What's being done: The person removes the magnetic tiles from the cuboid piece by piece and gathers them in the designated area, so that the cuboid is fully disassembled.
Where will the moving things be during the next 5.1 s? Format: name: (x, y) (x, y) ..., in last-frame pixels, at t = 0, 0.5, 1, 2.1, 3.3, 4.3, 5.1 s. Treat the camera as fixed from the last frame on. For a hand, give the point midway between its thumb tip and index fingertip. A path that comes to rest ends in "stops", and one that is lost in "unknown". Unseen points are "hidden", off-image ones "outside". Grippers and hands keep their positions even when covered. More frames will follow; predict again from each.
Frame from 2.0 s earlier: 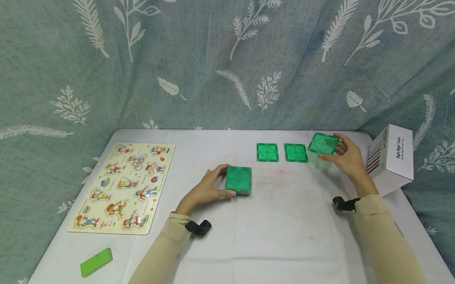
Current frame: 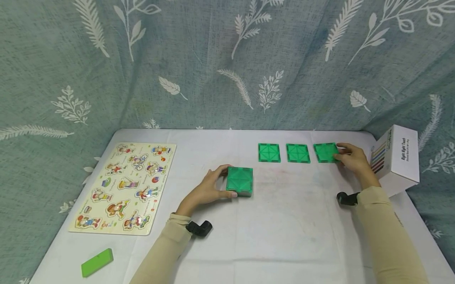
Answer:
right hand: (326, 148) (328, 149) (315, 146) (252, 173) (234, 180) stops

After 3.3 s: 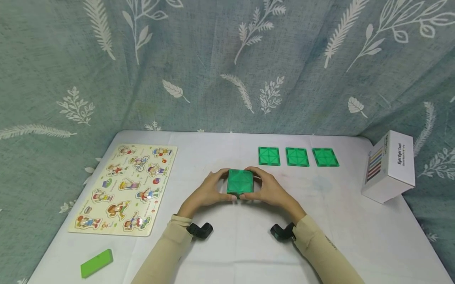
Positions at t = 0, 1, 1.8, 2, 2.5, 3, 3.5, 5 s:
green square magnetic tile: (240, 181) (240, 182) (240, 182) (240, 181) (240, 182) (241, 180) (250, 175) (270, 180)
right hand: (235, 182) (233, 183) (233, 183) (233, 183) (234, 182) (236, 179) (245, 174) (263, 179)

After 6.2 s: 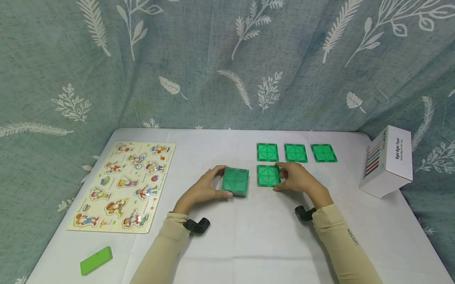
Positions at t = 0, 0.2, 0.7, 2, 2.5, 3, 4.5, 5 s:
right hand: (266, 176) (266, 176) (266, 177) (233, 179) (232, 180) stops

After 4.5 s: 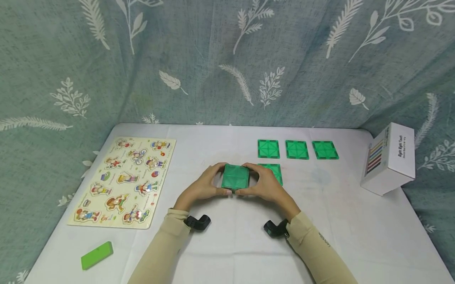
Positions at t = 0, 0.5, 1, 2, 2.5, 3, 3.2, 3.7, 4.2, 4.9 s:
green square magnetic tile: (235, 177) (236, 177) (236, 177) (236, 178) (236, 178) (237, 177) (236, 176) (241, 166) (255, 166) (289, 170)
right hand: (231, 178) (231, 178) (230, 178) (231, 177) (231, 177) (231, 178) (231, 177) (236, 167) (250, 167) (282, 171)

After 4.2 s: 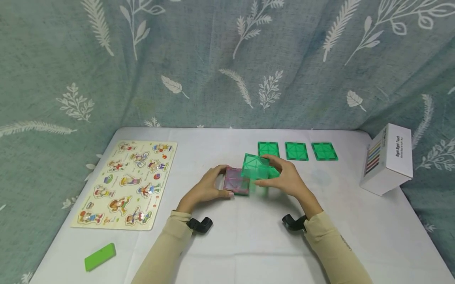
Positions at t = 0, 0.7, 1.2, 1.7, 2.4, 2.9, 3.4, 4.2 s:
green square magnetic tile: (255, 167) (289, 171) (300, 175) stops
right hand: (250, 168) (282, 172) (293, 176) (294, 176) (295, 177) (294, 178) (295, 178) (265, 173)

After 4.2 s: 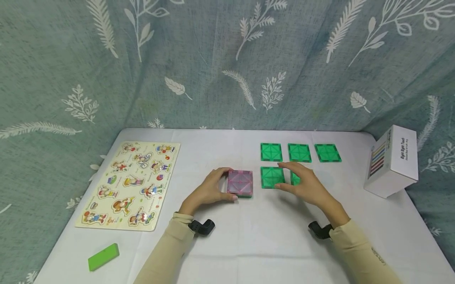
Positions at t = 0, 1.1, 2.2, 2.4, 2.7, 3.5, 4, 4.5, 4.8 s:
right hand: (268, 174) (236, 183) stops

